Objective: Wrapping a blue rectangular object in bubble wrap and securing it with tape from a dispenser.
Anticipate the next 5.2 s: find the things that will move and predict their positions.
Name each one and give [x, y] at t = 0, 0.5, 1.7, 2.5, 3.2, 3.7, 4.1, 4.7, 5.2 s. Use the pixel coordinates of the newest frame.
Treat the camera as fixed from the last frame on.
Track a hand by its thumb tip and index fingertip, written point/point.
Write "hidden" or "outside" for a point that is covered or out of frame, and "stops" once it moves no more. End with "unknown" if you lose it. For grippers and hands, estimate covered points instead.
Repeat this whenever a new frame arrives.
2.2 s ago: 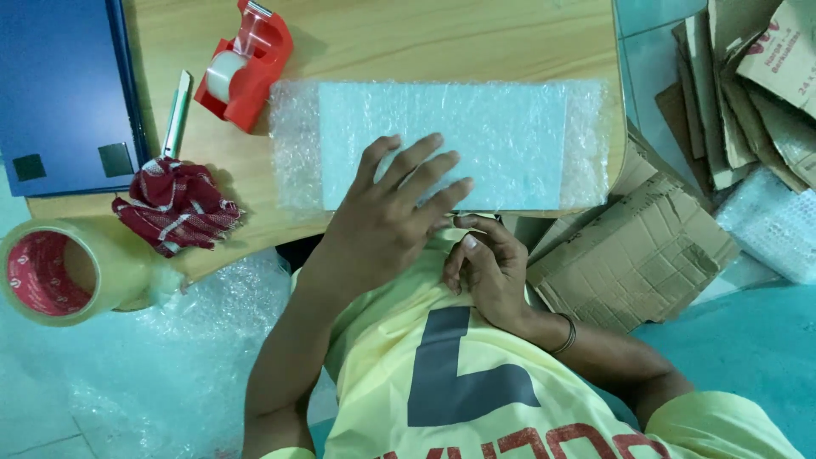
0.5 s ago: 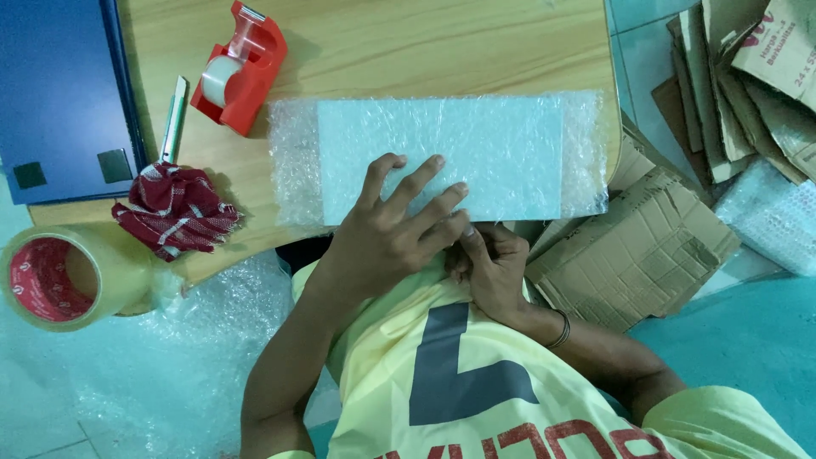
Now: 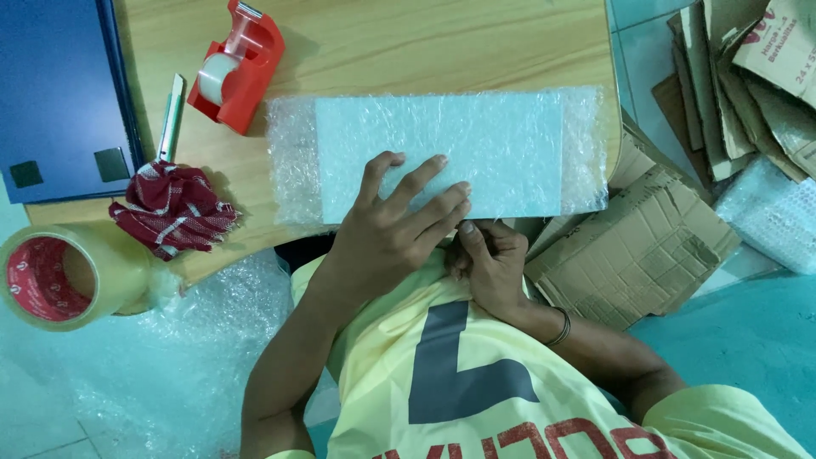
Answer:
light blue rectangular box in bubble wrap: [439, 157] [441, 161] [445, 178] [413, 146] [398, 164] stops
red tape dispenser: [237, 70] [237, 70] [237, 70] [237, 70] [237, 70] [237, 70] [228, 71] [350, 108] [393, 138]
left hand: [449, 218]/[463, 200] [449, 223]/[473, 199] [455, 247]/[479, 223] [418, 214]/[451, 174] [415, 222]/[423, 196] [248, 115]/[94, 45] [225, 123]/[169, 40] [350, 158]/[330, 130] [385, 186]/[380, 166]
right hand: [467, 227]/[456, 238] [464, 229]/[456, 242] [470, 246]/[469, 239] [478, 206]/[508, 160] [597, 204]/[589, 195] [601, 165]/[609, 161] [571, 206]/[562, 206] [409, 163]/[405, 94] [442, 186]/[451, 173]

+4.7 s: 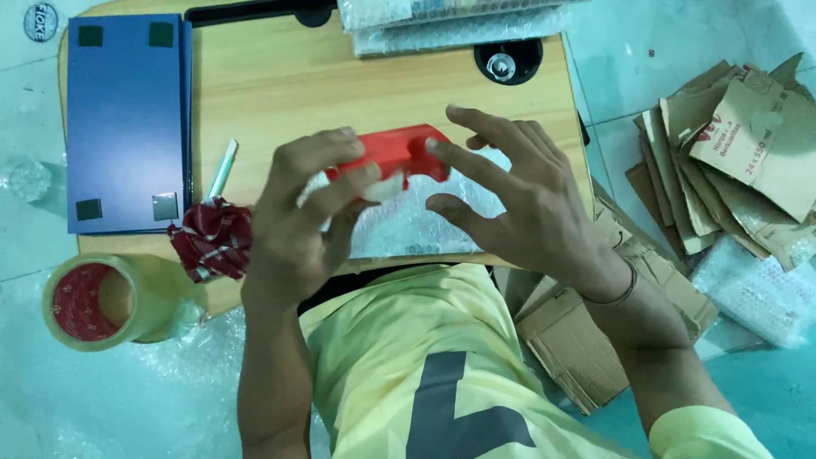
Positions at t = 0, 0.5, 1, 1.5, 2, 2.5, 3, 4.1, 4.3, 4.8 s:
light blue rectangular box in bubble wrap: [423, 214] [423, 214] [423, 214] [423, 214] [423, 214] [423, 214] [423, 214] [423, 214] [440, 188] [444, 196]
red tape dispenser: [389, 158] [417, 183] [420, 218] [418, 220] [422, 228] [431, 240] [366, 203] [274, 123] stops
left hand: [383, 197]/[376, 173] [409, 220]/[411, 201] [397, 239]/[387, 217] [391, 240]/[378, 209] [380, 239]/[377, 211] [394, 258]/[389, 235] [356, 221]/[303, 180] [399, 191]/[375, 161] [505, 253]/[518, 210] [492, 268]/[504, 251]
right hand: [428, 204]/[430, 151] [454, 222]/[461, 211] [492, 259]/[493, 252] [483, 256]/[487, 250] [481, 257]/[484, 252] [493, 263]/[494, 260] [535, 266]/[522, 261] [554, 264]/[600, 261] [535, 266]/[573, 275] [515, 287]/[554, 295]

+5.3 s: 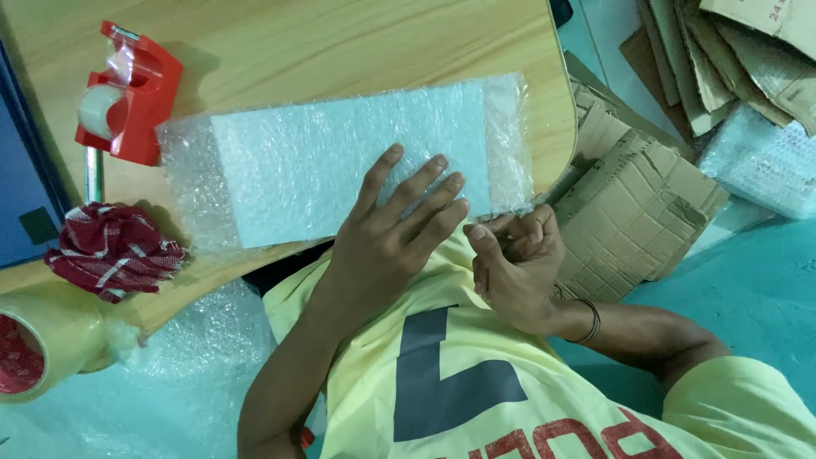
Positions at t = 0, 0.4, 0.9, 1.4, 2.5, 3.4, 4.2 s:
light blue rectangular box in bubble wrap: [353, 162] [350, 162] [350, 160] [361, 189] [404, 214] [404, 219] [406, 174]
left hand: [449, 225]/[461, 202] [450, 224]/[468, 202] [445, 216]/[464, 198] [456, 257]/[472, 231] [491, 299]/[489, 292] [491, 295]/[492, 298] [469, 322]/[457, 325]
right hand: [482, 232]/[526, 237] [479, 226]/[507, 219] [473, 221]/[501, 216] [496, 233]/[511, 232] [698, 140]/[692, 129] [274, 169]/[268, 115] [329, 67]/[275, 6]

